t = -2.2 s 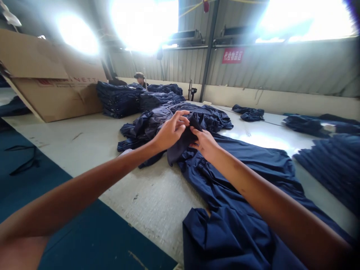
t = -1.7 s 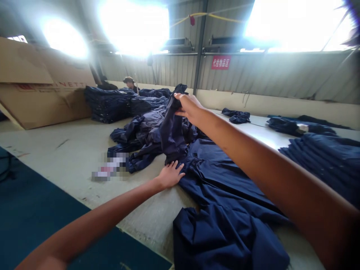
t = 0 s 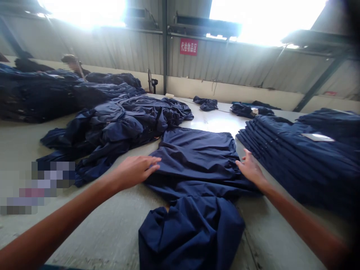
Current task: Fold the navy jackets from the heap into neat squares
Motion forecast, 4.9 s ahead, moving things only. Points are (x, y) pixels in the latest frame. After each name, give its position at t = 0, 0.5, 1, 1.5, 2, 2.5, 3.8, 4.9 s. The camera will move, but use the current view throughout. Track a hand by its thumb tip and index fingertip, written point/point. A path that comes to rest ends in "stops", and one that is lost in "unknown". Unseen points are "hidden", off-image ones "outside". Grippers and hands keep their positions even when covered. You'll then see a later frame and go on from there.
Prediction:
navy hooded jacket: (197, 176) (196, 175) (197, 173) (201, 168) (203, 159) (203, 159) (200, 169) (207, 185)
left hand: (160, 165)/(162, 161) (164, 165)/(158, 153) (174, 158)/(173, 150) (182, 151)/(181, 145) (178, 149)/(178, 144) (183, 148)/(182, 142) (183, 152)/(185, 146) (166, 230)/(185, 229)
right hand: (235, 159)/(239, 148) (215, 172)/(215, 162) (212, 169)/(211, 159) (219, 161)/(216, 154) unknown

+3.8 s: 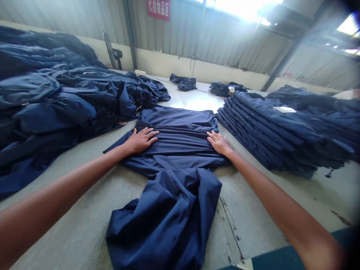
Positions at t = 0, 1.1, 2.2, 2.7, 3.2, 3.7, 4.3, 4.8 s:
navy hooded jacket: (179, 154) (183, 173) (178, 142) (177, 140) (179, 139) (181, 138) (182, 141) (182, 142)
left hand: (157, 138)/(160, 131) (134, 239)/(158, 231) (168, 138)/(166, 120) (158, 125)/(160, 117) (156, 127)/(155, 126) (155, 114)/(156, 112) (149, 139)/(161, 116) (144, 146)/(164, 138)
right hand: (208, 137)/(207, 132) (234, 232)/(220, 218) (189, 143)/(192, 133) (201, 123)/(197, 122) (208, 130)/(204, 125) (209, 119)/(207, 116) (214, 144)/(210, 130) (219, 153)/(214, 150)

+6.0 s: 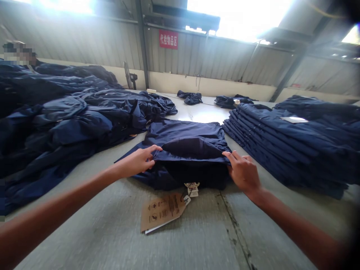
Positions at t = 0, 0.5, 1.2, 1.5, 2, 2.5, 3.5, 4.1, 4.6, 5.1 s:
bunch of cardboard hang tags: (164, 211) (164, 211) (164, 211) (164, 211) (164, 211) (164, 211) (164, 211) (162, 214) (195, 220) (207, 226)
left hand: (153, 161)/(161, 151) (163, 153)/(169, 151) (178, 170)/(174, 139) (188, 156)/(188, 142) (187, 162)/(187, 149) (185, 160)/(188, 150) (188, 158)/(189, 156) (190, 167)/(192, 169) stops
right hand: (231, 163)/(223, 153) (225, 165)/(221, 155) (198, 164)/(199, 141) (191, 161)/(189, 144) (191, 163)/(189, 150) (194, 160)/(193, 148) (191, 210)/(185, 192) (184, 216)/(172, 211) (206, 197)/(202, 208) (202, 196)/(196, 203)

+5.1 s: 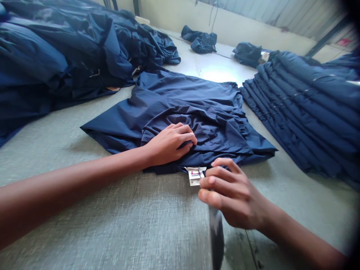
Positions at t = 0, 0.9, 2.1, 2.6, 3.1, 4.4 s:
bunch of cardboard hang tags: (216, 236) (209, 225) (216, 230) (210, 226) stops
left hand: (193, 144)/(196, 146) (192, 142)/(196, 144) (206, 204)/(202, 204) (197, 164)/(194, 158) (193, 169)/(190, 164) (193, 159)/(202, 156)
right hand: (212, 192)/(201, 200) (210, 188)/(209, 185) (214, 181)/(213, 182) (208, 179)/(203, 172) (203, 181)/(200, 176) (200, 176)/(199, 164)

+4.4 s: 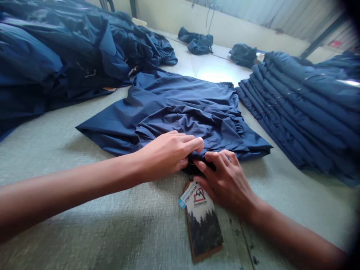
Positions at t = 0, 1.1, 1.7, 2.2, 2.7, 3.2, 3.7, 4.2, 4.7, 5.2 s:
navy hooded jacket: (183, 120) (184, 119) (183, 123) (182, 129) (181, 138) (176, 126) (176, 131) (181, 134) (189, 147) (190, 146)
left hand: (189, 156)/(198, 154) (191, 149)/(199, 138) (191, 148)/(195, 135) (177, 125)/(182, 115) (175, 109)/(178, 108) (147, 77)/(152, 75) (148, 73)/(147, 73) (123, 35)/(126, 38) (61, 88)/(87, 86) (69, 130)/(95, 121)
right hand: (196, 173)/(195, 162) (204, 168)/(199, 161) (206, 159)/(200, 141) (195, 128)/(196, 115) (202, 117)/(197, 114) (216, 84)/(214, 79) (220, 86)/(218, 85) (242, 84)/(247, 77) (294, 130)/(289, 123) (285, 150)/(276, 144)

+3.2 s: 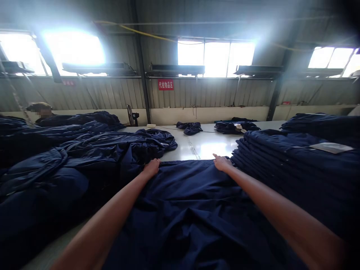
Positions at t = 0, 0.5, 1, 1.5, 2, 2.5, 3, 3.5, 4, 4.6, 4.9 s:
navy hooded jacket: (188, 218) (189, 225) (196, 241) outside outside outside outside (203, 258) (199, 269) (198, 246) (196, 241)
left hand: (156, 169)/(161, 165) (158, 165)/(157, 164) (142, 157)/(143, 156) (83, 244)/(105, 225) outside/(98, 267) outside outside outside outside (149, 252)/(155, 224) (159, 242)/(160, 217)
right hand: (216, 161)/(213, 157) (220, 160)/(218, 160) (238, 164)/(239, 157) (332, 232)/(317, 215) outside/(332, 253) outside outside/(267, 260) outside/(276, 255) outside (254, 242)/(239, 217) (238, 225)/(232, 210)

